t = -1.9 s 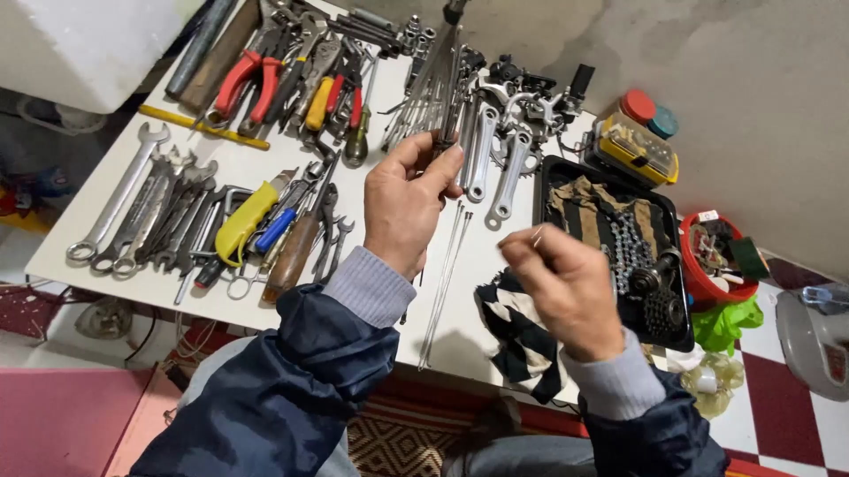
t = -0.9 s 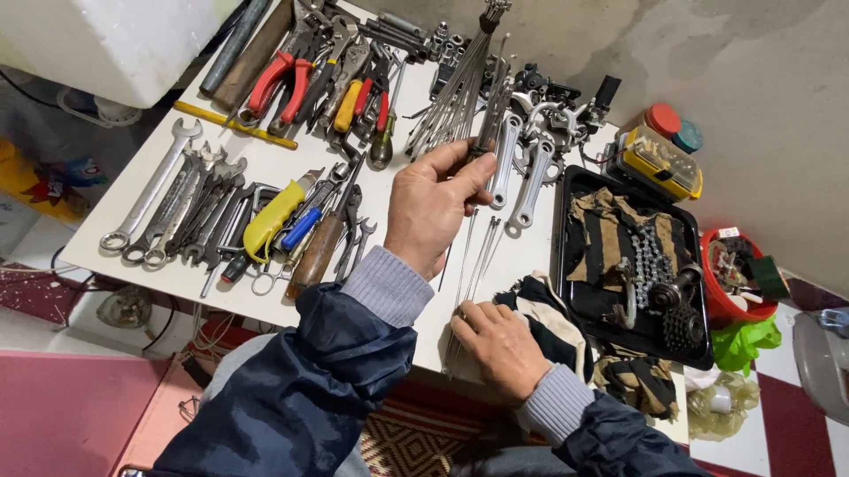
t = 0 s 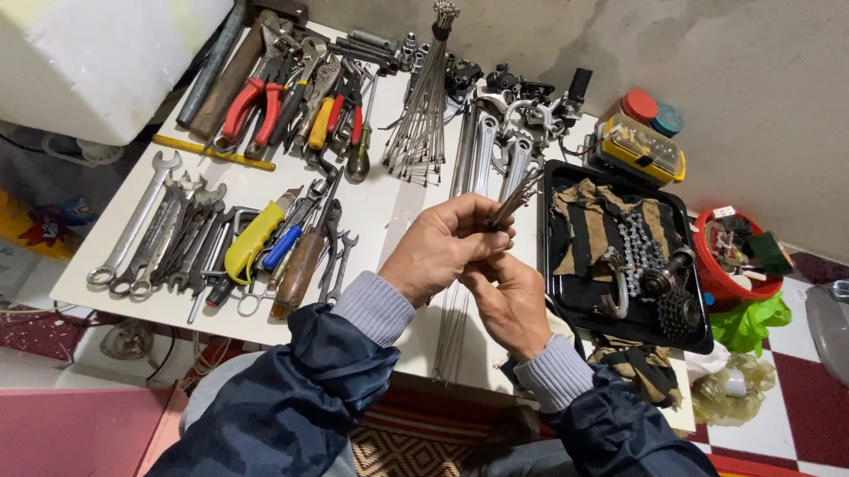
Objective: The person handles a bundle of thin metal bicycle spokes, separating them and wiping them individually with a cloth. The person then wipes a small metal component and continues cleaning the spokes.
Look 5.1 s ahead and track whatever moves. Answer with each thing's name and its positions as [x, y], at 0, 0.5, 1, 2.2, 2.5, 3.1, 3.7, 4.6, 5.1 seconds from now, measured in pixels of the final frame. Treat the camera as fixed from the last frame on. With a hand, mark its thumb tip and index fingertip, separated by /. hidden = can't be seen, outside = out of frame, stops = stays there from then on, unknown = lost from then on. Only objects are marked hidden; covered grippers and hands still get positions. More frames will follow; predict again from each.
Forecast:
bundle of thin metal spokes: [499, 220] [464, 224] [450, 215] [444, 175] [444, 167] [462, 184] [464, 222] [469, 206] [466, 201]
thin metal spoke: hidden hidden hidden [476, 289] [477, 291] [500, 265] [554, 263] [576, 266] [555, 285]
left hand: [512, 241]/[515, 216] [477, 235]/[475, 208] [458, 216]/[453, 204] [445, 167]/[439, 141] [447, 170]/[434, 120] [473, 172]/[468, 176] [472, 200]/[469, 208] [470, 185]/[475, 186] [481, 184]/[477, 181]
right hand: [458, 261]/[458, 261] [453, 257]/[447, 258] [461, 261]/[449, 258] [475, 292]/[466, 288] [475, 293]/[471, 290] [500, 265]/[494, 258] [548, 256]/[538, 252] [564, 252]/[556, 249] [541, 267]/[544, 259]

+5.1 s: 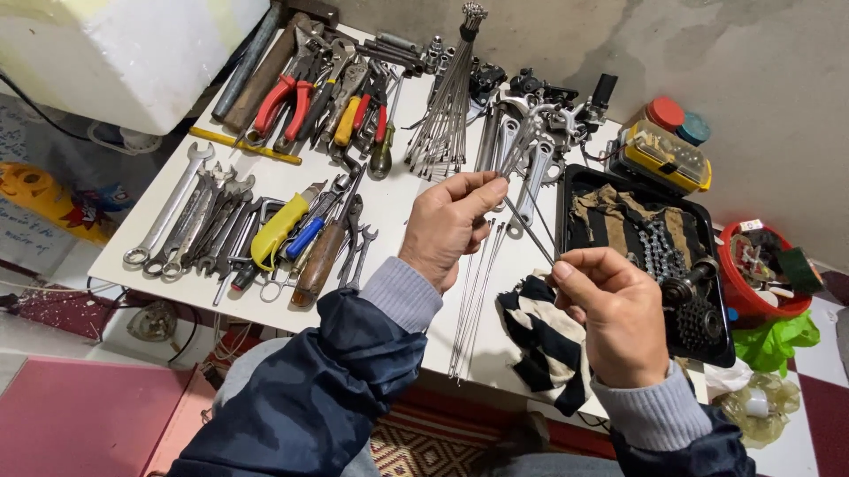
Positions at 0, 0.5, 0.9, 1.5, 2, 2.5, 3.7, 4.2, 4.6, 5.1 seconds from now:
bundle of thin metal spokes: [488, 199] [456, 263] [460, 281] [453, 223] [445, 182] [451, 181] [491, 224] [519, 221] [515, 215] [502, 212]
thin metal spoke: [573, 285] [575, 272] [546, 274] [509, 303] [468, 299] [460, 300] hidden hidden hidden hidden
left hand: [504, 182]/[499, 179] [481, 180]/[503, 194] [501, 195]/[515, 212] [462, 174]/[478, 185] [451, 154]/[466, 160] [455, 156]/[467, 162] [496, 172]/[511, 163] [535, 206]/[517, 168] [524, 196]/[512, 167] [512, 183]/[502, 158]
right hand: [560, 266]/[563, 259] [560, 261]/[558, 247] [546, 272]/[538, 260] [505, 262]/[503, 260] [506, 248]/[497, 239] [460, 296]/[453, 293] [487, 278]/[466, 273] [514, 272]/[512, 273] [512, 287]/[518, 290] [508, 306]/[513, 317]

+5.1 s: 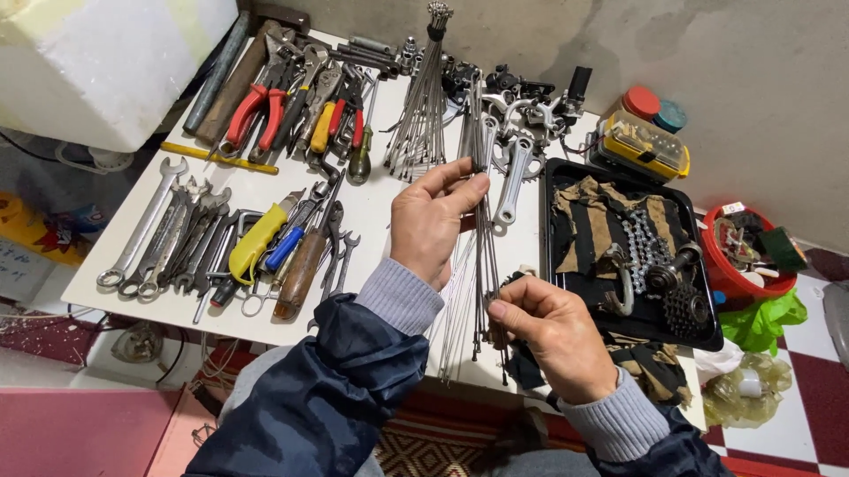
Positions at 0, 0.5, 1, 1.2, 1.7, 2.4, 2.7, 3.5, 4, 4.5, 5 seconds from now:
bundle of thin metal spokes: [479, 212] [464, 196] [462, 187] [470, 181] [462, 180] [459, 238] [456, 213] [464, 248] [464, 218] [475, 245] [470, 228]
thin metal spoke: [494, 272] [495, 288] [498, 300] [505, 293] [497, 293] [575, 284] [571, 276] [603, 269] [567, 278] [573, 276] [554, 285]
left hand: [486, 183]/[476, 158] [465, 165]/[456, 150] [464, 176]/[459, 156] [476, 185]/[476, 163] [468, 179]/[464, 154] [506, 238]/[513, 238] [497, 198]/[497, 197] [506, 232]/[492, 256] [485, 203]/[478, 221] [502, 213]/[495, 235] [481, 188]/[488, 202]
right hand: [490, 306]/[496, 317] [494, 315]/[499, 328] [500, 326]/[496, 330] [507, 295]/[496, 273] [499, 291]/[485, 285] [574, 289]/[557, 283] [555, 266]/[543, 256] [565, 267]/[565, 258] [534, 255]/[532, 256] [543, 261]/[539, 265] [535, 268]/[525, 274]

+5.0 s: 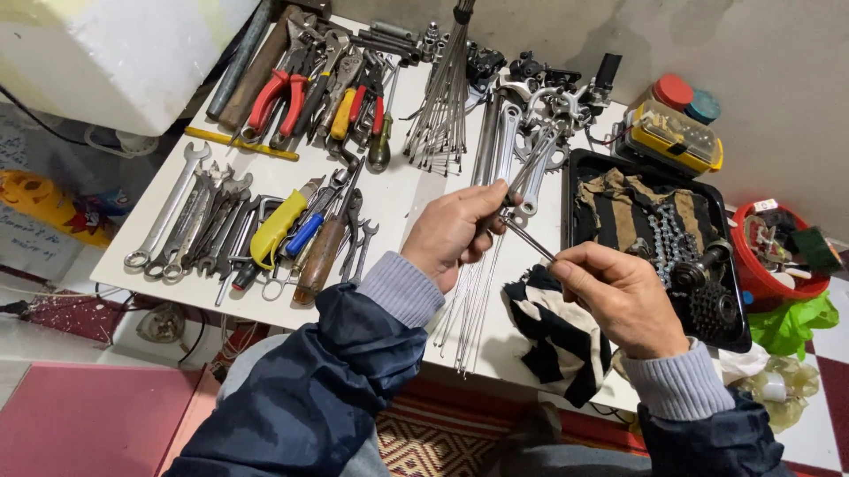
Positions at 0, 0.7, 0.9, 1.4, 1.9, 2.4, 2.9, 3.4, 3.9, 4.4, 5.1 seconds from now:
bundle of thin metal spokes: [491, 219] [471, 186] [475, 184] [493, 220] [539, 246] [564, 237] [578, 235] [596, 231] [584, 215] [488, 229] [502, 228]
thin metal spoke: [577, 278] [474, 310] [478, 298] hidden hidden hidden hidden hidden hidden hidden hidden
left hand: [504, 177]/[510, 192] [483, 174]/[486, 173] [487, 177]/[491, 181] [517, 217]/[517, 213] [554, 241]/[548, 247] [537, 246]/[538, 248] [551, 257]/[546, 251] [561, 260]/[557, 258] [525, 240]/[536, 230] [462, 243]/[473, 252] [480, 246]/[488, 245]
right hand: [558, 260]/[546, 267] [476, 322]/[461, 322] [477, 313]/[465, 312] [552, 227]/[533, 224] [595, 212]/[581, 219] [641, 196]/[621, 205] [572, 232]/[572, 238] [610, 215]/[599, 227] [563, 225]/[568, 212] [469, 236]/[475, 219] [544, 207]/[553, 198]

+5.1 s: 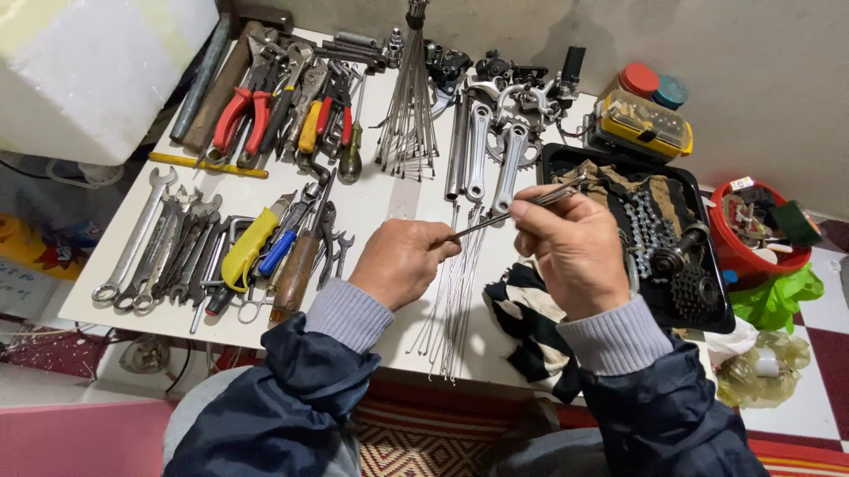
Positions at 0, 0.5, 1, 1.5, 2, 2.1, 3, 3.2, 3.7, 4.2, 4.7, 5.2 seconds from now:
bundle of thin metal spokes: [471, 231] [482, 234] [473, 238] [456, 242] [428, 250] [425, 252] [384, 242] [386, 239] [408, 235] [411, 243] [413, 245] [397, 243]
left hand: [452, 250]/[460, 248] [450, 259]/[458, 253] [479, 249]/[500, 241] [482, 242]/[501, 228] [494, 226]/[501, 211] [494, 226]/[499, 210] [485, 231]/[478, 228] [487, 229]/[480, 226] [496, 230]/[496, 228] [488, 223]/[495, 215] [488, 219]/[491, 212] [482, 228]/[485, 223]
right hand: [509, 207]/[517, 197] [543, 201]/[553, 189] [568, 181]/[517, 194] [535, 189]/[503, 200] [518, 211]/[536, 192] [515, 213]/[525, 201] [538, 204]/[539, 203] [529, 217]/[533, 212] [558, 216]/[567, 198] [542, 221]/[544, 204] [523, 233]/[522, 218] [533, 226]/[533, 216]

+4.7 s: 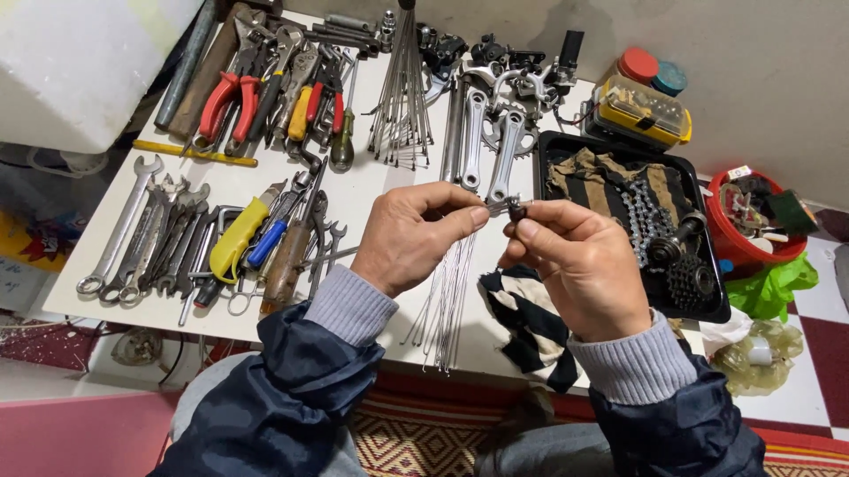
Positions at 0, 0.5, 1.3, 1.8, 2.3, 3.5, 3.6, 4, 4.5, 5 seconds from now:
bundle of thin metal spokes: [405, 236] [388, 235] [394, 240] [380, 236] [387, 223] [383, 259] [384, 260] [385, 265] [388, 252] [375, 256]
left hand: [482, 209]/[485, 202] [475, 218]/[479, 213] [476, 217]/[478, 209] [478, 215]/[479, 213] [484, 224]/[484, 224] [482, 237]/[483, 231] [483, 238]/[484, 232] [481, 237]/[480, 235] [481, 239]/[482, 236] [473, 234]/[471, 234]
right hand: [518, 223]/[517, 208] [528, 216]/[529, 206] [527, 229]/[527, 217] [498, 240]/[502, 224] [534, 207]/[530, 215] [513, 230]/[519, 223] [516, 230]/[523, 223] [512, 236]/[517, 235] [533, 220]/[532, 224] [487, 246]/[516, 227]

